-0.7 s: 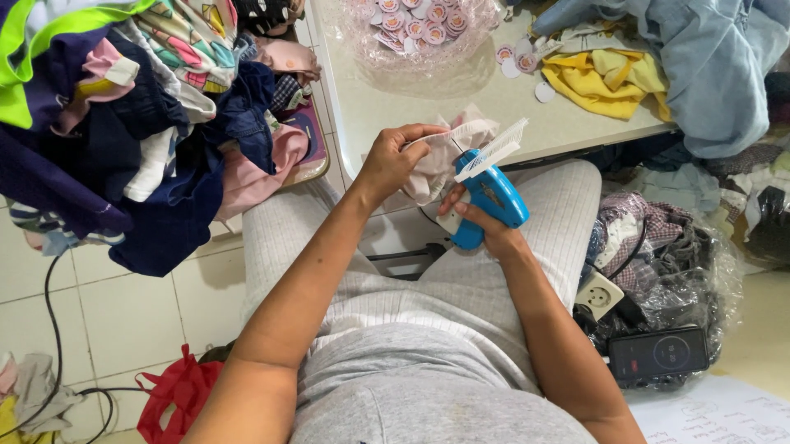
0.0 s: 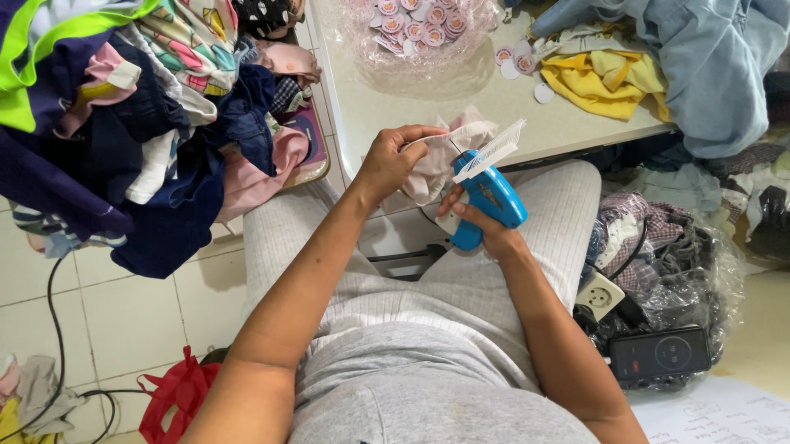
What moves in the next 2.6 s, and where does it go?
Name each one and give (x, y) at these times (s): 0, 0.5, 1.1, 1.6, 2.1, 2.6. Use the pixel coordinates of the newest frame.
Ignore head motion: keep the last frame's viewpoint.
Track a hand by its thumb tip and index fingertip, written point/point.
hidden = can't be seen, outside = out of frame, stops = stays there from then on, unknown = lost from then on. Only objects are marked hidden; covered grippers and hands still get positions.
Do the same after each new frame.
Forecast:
blue tagging gun: (489, 195) (483, 199) (450, 212) (459, 216) (458, 207) (464, 208)
small pale pink garment: (444, 153) (461, 143) (441, 157) (433, 159) (445, 161) (445, 162)
left hand: (425, 152)/(449, 133) (436, 149)/(449, 134) (390, 169)/(391, 168) (378, 174)/(380, 174) (390, 164)/(392, 162) (417, 178)/(415, 175)
right hand: (451, 206)/(449, 203) (442, 207)/(445, 200) (438, 233)/(431, 206) (443, 241)/(445, 227) (431, 226)/(427, 220) (425, 222)/(420, 226)

